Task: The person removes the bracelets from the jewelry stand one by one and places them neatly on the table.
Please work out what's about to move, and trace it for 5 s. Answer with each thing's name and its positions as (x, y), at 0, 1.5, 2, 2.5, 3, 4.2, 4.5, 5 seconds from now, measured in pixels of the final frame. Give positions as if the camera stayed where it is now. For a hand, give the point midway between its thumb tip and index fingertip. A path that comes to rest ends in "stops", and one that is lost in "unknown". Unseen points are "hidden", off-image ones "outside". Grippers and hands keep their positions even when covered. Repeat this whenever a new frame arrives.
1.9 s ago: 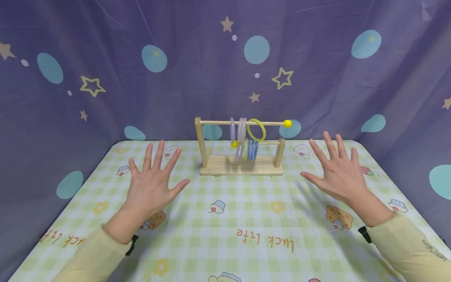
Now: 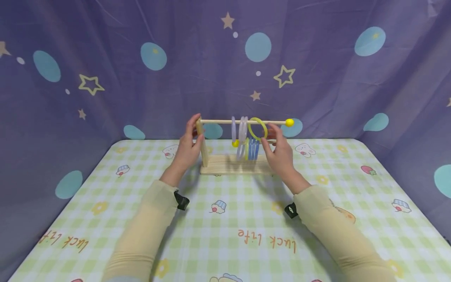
yellow bangle: (257, 128) (282, 130) (289, 128) (299, 128) (306, 145) (238, 179) (228, 185) (224, 195)
right hand: (259, 131) (287, 131) (294, 128) (305, 128) (311, 145) (239, 174) (228, 177) (223, 186)

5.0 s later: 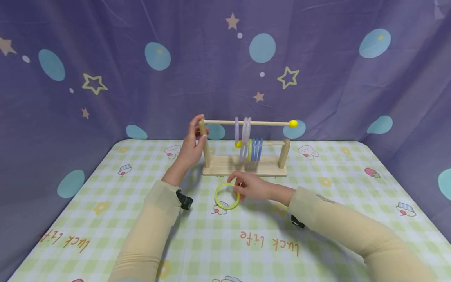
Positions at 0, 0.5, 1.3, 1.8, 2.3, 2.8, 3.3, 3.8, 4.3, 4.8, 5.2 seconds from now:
translucent white bangle: (249, 130) (249, 130) (249, 130) (249, 130) (249, 130) (249, 130) (248, 130) (252, 131) (265, 132) (281, 133) (286, 133)
right hand: (225, 186) (226, 191) (231, 181) (240, 158) (251, 138) (245, 135) (241, 135) (251, 134) (266, 133) (283, 133) (291, 133)

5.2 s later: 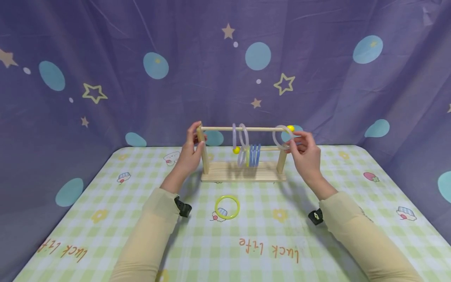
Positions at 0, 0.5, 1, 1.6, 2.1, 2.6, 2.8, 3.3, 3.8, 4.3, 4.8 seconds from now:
translucent white bangle: (283, 138) (289, 135) (299, 134) (318, 139) (300, 156) (272, 176) (264, 182) (256, 194) (253, 202) (253, 206) (253, 207)
right hand: (287, 137) (293, 136) (304, 135) (324, 139) (305, 154) (274, 172) (264, 178) (255, 186) (249, 191) (246, 196) (246, 194)

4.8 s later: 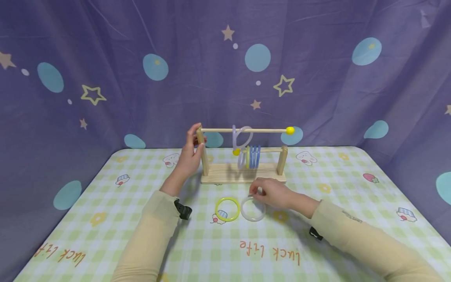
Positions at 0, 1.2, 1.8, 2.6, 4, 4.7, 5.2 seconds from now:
translucent pinkish-white bangle: (244, 138) (244, 138) (245, 139) (258, 139) (281, 139) (294, 137) (308, 142)
right hand: (246, 196) (238, 148) (235, 150) (254, 144) (283, 140) (298, 138) (312, 143)

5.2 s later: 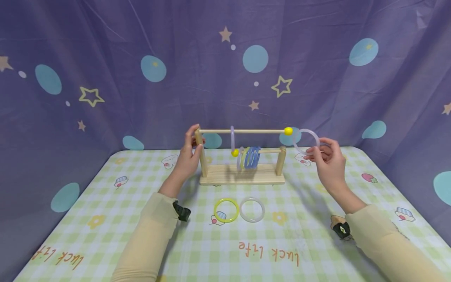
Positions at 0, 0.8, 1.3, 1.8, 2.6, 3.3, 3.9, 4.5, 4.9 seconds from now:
translucent pinkish-white bangle: (307, 142) (288, 180) (281, 199) (281, 208) (278, 210) stops
right hand: (311, 144) (290, 174) (278, 190) (275, 197) (271, 200) (255, 176) (238, 149) (227, 146) (237, 144)

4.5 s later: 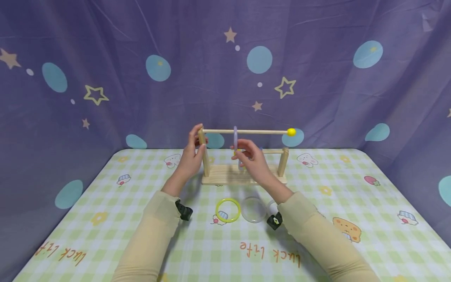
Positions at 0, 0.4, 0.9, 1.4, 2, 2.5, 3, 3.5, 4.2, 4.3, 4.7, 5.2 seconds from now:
lavender bangle: (235, 139) (243, 141) (255, 140) (266, 141) (278, 140) (286, 137) (299, 134) (314, 142) (307, 178) (306, 186) (309, 205) (310, 208)
right hand: (230, 146) (240, 144) (255, 144) (268, 143) (280, 143) (289, 142) (303, 139) (318, 146) (311, 175) (309, 180) (306, 195) (304, 197)

